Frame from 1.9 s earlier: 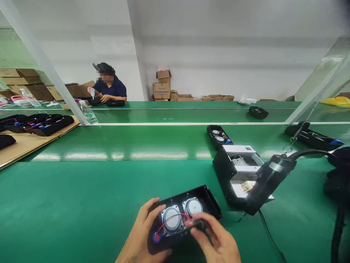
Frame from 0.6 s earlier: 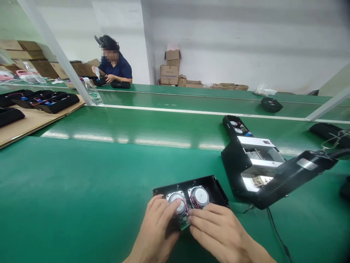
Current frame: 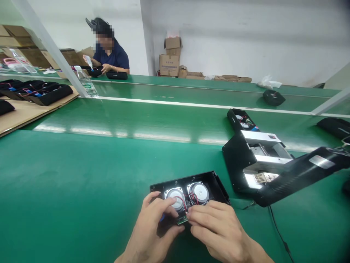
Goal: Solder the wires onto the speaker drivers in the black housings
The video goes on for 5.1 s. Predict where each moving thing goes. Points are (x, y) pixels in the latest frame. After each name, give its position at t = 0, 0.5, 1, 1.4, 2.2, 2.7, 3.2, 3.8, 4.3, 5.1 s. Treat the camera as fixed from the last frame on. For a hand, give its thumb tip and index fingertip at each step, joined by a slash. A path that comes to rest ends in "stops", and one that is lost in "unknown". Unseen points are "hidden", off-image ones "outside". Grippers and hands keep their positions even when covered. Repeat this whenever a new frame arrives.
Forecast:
black speaker housing with two drivers: (189, 197) (187, 198) (188, 197) (188, 197) (186, 185) (185, 184) (183, 186) (182, 188) (184, 189) (185, 187)
left hand: (175, 219)/(176, 203) (173, 219)/(175, 198) (171, 217)/(181, 203) (174, 220)/(183, 204) (175, 195)/(175, 176) (174, 194)/(174, 171) (175, 193)/(173, 173) (175, 197)/(173, 177) stops
right hand: (197, 226)/(192, 232) (192, 210)/(182, 211) (197, 214)/(184, 226) (200, 223)/(186, 229) (182, 194)/(177, 185) (179, 195)/(176, 186) (176, 195)/(181, 186) (177, 197)/(180, 188) (177, 199)/(187, 189) (177, 196)/(186, 186)

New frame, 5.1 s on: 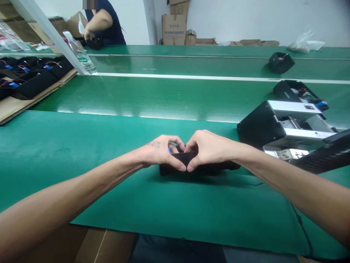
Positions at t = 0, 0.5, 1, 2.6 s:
black speaker housing with two drivers: (197, 162) (196, 163) (196, 164) (196, 174)
left hand: (186, 171)/(184, 154) (187, 171)/(182, 153) (189, 175)/(183, 158) (181, 183)/(186, 181)
right hand: (188, 171)/(199, 161) (189, 172)/(198, 164) (188, 175)/(198, 164) outside

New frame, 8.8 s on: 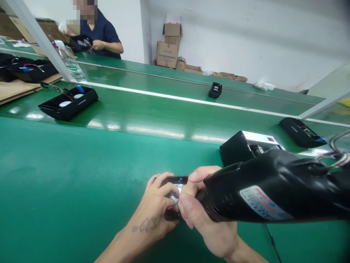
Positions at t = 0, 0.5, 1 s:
black speaker housing with two drivers: (183, 194) (188, 189) (193, 183)

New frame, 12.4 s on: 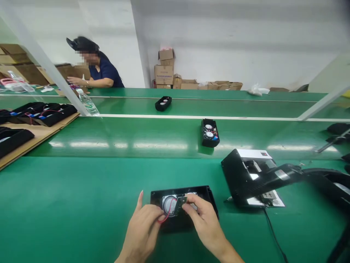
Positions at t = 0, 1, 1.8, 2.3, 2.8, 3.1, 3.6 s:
black speaker housing with two drivers: (183, 207) (184, 203) (182, 194) (183, 193) (182, 205) (179, 204) (188, 200)
black hanging electric screwdriver: (265, 183) (265, 183) (265, 183) (265, 183) (265, 192) (266, 198) (333, 196)
left hand: (160, 217)/(165, 216) (170, 220)/(177, 205) (170, 206)/(173, 188) (170, 206)/(173, 189) (161, 219)/(172, 221) (164, 213)/(169, 215) (177, 211)/(180, 212)
right hand: (184, 206)/(180, 211) (186, 225)/(179, 218) (176, 208)/(175, 196) (175, 205)/(174, 197) unknown

